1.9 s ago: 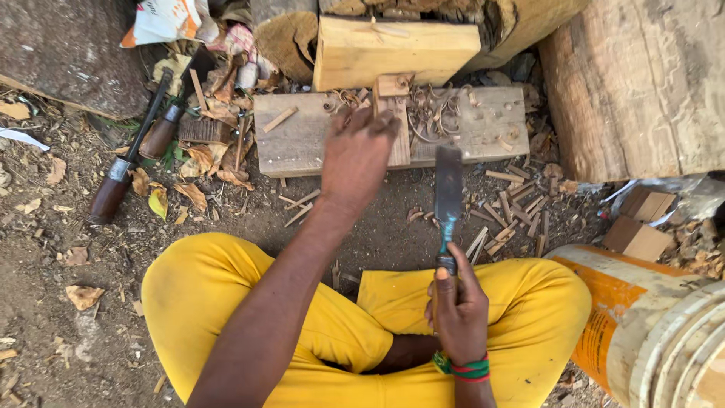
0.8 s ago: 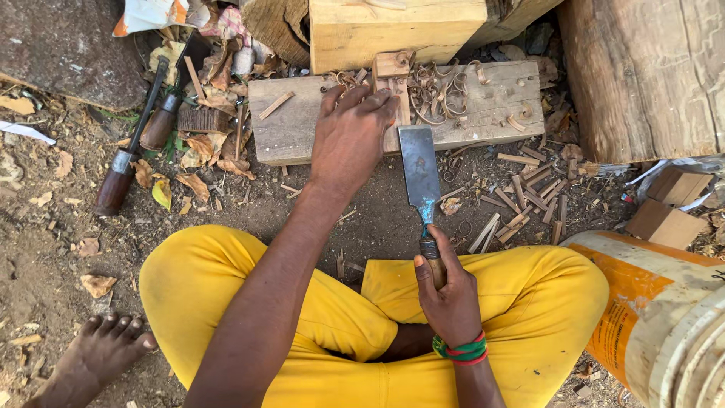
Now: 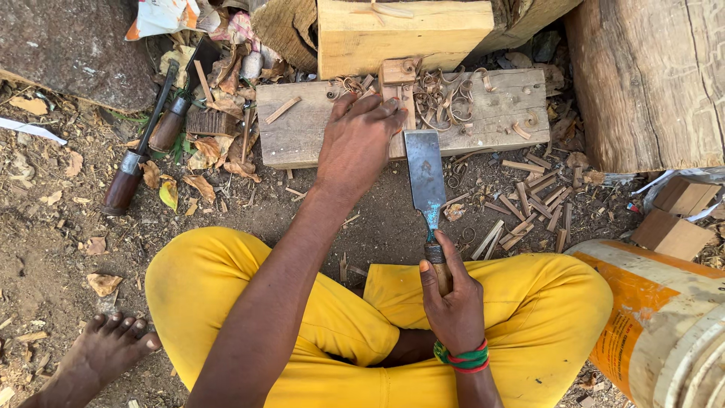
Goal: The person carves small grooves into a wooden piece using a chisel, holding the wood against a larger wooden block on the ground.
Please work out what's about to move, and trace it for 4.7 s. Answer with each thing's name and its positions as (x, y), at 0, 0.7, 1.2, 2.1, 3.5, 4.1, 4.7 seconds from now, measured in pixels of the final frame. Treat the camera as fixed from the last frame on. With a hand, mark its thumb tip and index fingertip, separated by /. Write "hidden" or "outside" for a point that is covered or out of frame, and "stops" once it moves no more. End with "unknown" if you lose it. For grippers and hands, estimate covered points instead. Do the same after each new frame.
wide chisel with wooden handle: (432, 215) (433, 215) (428, 212) (419, 211) (418, 211) (409, 187) (462, 192)
left hand: (382, 131)/(400, 116) (378, 131)/(401, 110) (386, 135)/(402, 105) (390, 138)/(401, 103) (390, 136)/(401, 103) (409, 159)/(408, 131) (363, 115)/(383, 91)
right hand: (423, 262)/(436, 234) (423, 264)/(438, 234) (420, 264)/(434, 232) (413, 260)/(427, 229) (412, 262)/(424, 227) (405, 234)/(414, 202) (446, 247)/(464, 214)

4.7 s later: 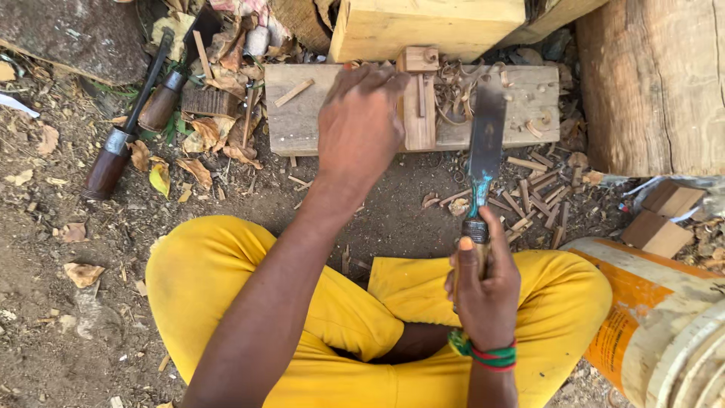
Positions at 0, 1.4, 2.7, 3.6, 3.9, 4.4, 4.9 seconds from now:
wide chisel with wooden handle: (481, 187) (439, 186) (478, 214) (457, 208) (457, 206) (464, 205) (448, 205)
thin wooden strip: (421, 95) (421, 95) (421, 95) (421, 95) (421, 77) (418, 84) (431, 93)
left hand: (381, 98)/(404, 74) (407, 147)/(421, 129) (437, 326)/(443, 322) (441, 142)/(455, 137) (394, 120)/(420, 102) (406, 112)/(414, 96) (386, 105)/(415, 86)
right hand: (462, 243)/(480, 209) (432, 242)/(445, 207) (467, 265)/(480, 231) (450, 260)/(459, 231) (451, 254)/(459, 226) (452, 253)/(462, 225) (440, 257)/(451, 229)

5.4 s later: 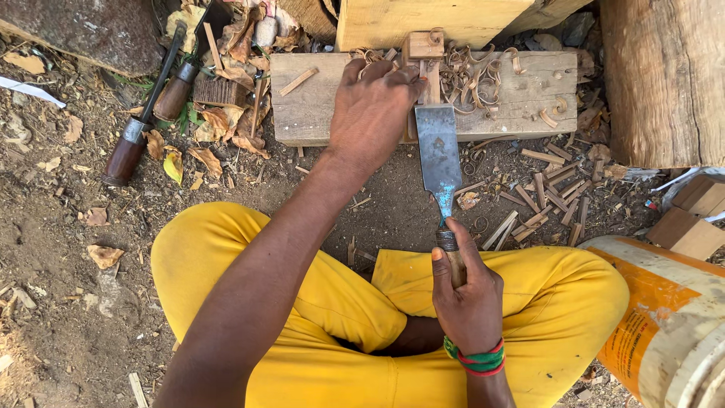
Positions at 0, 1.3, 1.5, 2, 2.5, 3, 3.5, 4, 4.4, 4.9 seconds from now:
wide chisel with wooden handle: (444, 198) (431, 152) (476, 179) (462, 202) (457, 197) (455, 194) (456, 193) (464, 198) (658, 279) (612, 269)
thin wooden strip: (433, 85) (429, 85) (429, 86) (419, 68) (424, 67) (423, 86) (371, 165) (365, 186) stops
left hand: (391, 109)/(420, 84) (408, 111)/(424, 99) (384, 92)/(422, 69) (416, 66)/(424, 46) (422, 76)/(424, 43) (425, 94)/(432, 60) (376, 163)/(393, 147) (360, 166)/(366, 164) (423, 209)/(423, 205) (492, 200)/(506, 196)
right hand: (435, 251)/(447, 220) (419, 200)/(431, 163) (457, 229)/(469, 197) (454, 247)/(464, 217) (444, 240)/(457, 211) (440, 237)/(454, 207) (440, 236)/(455, 205) (452, 239)/(464, 207) (605, 314)/(634, 287) (579, 304)/(598, 276)

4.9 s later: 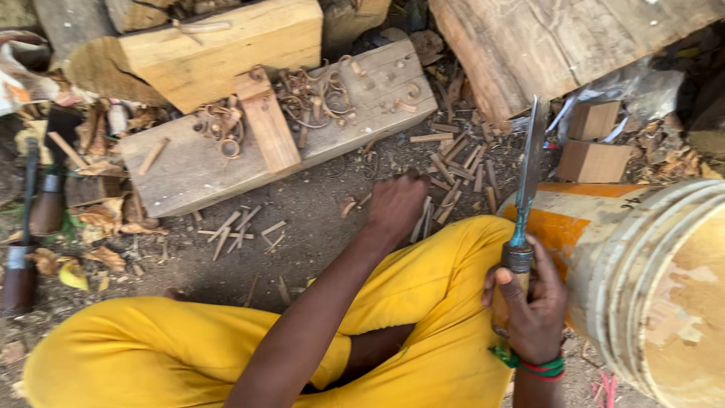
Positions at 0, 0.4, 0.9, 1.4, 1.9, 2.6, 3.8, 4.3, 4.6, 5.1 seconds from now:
wide chisel with wooden handle: (521, 224) (525, 223) (521, 215) (416, 205) (364, 216) (358, 214) stops
flat wooden strip: hidden hidden (354, 179) (252, 142) (227, 111) hidden (265, 116) (269, 118) (268, 116) (275, 130)
left hand: (410, 195)/(423, 185) (408, 189)/(422, 179) (354, 190)/(359, 175) (262, 147)/(267, 125) (225, 116)/(227, 92) (242, 129)/(248, 112) (275, 135)/(260, 97) (280, 133)/(261, 98) (281, 133)/(264, 99) (281, 135)/(278, 120)
right hand: (500, 271)/(516, 235) (502, 270)/(516, 236) (501, 265)/(515, 229) (416, 261)/(417, 222) (369, 258)/(373, 224) (361, 260)/(369, 222) (358, 260)/(366, 223) stops

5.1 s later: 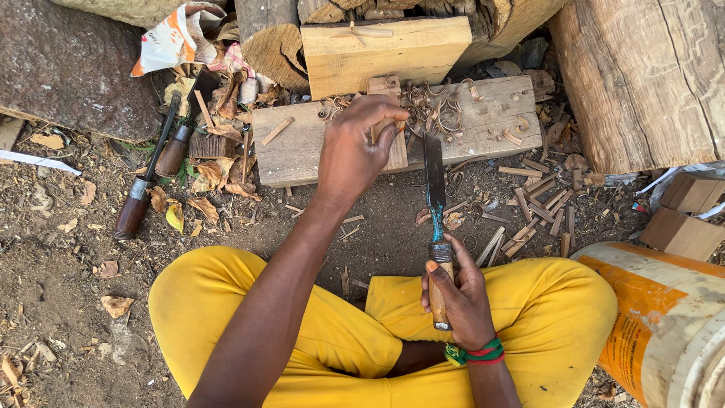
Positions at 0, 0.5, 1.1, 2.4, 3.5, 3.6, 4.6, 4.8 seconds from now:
flat wooden strip: (399, 124) (403, 128) (388, 126) (400, 122) (387, 115) stops
left hand: (400, 129)/(406, 116) (401, 130)/(404, 117) (380, 108)/(378, 103) (402, 133)/(412, 104) (387, 152)/(392, 138) (383, 151)/(387, 138) (370, 160)/(389, 145) (365, 157)/(389, 150)

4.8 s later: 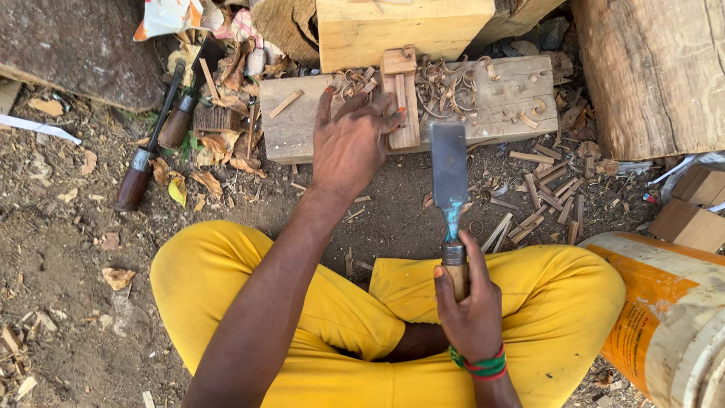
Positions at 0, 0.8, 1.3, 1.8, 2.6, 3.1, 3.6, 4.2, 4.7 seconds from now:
wide chisel with wooden handle: (452, 215) (421, 216) (422, 218) (421, 215) (410, 185) (419, 167) (463, 175) (498, 200) (458, 202)
left hand: (375, 132)/(401, 126) (383, 133)/(407, 119) (383, 138)/(409, 122) (383, 136)/(408, 119) (457, 182)/(479, 183) (429, 155)/(463, 145) (405, 138)/(407, 124) (401, 138)/(410, 117) (400, 141)/(407, 122)
right hand: (438, 269)/(459, 233) (415, 272)/(432, 236) (415, 273)/(432, 236) (415, 266)/(428, 230) (407, 237)/(421, 204) (415, 213)/(424, 181) (447, 224)/(466, 188) (477, 246)/(501, 214) (444, 252)/(465, 219)

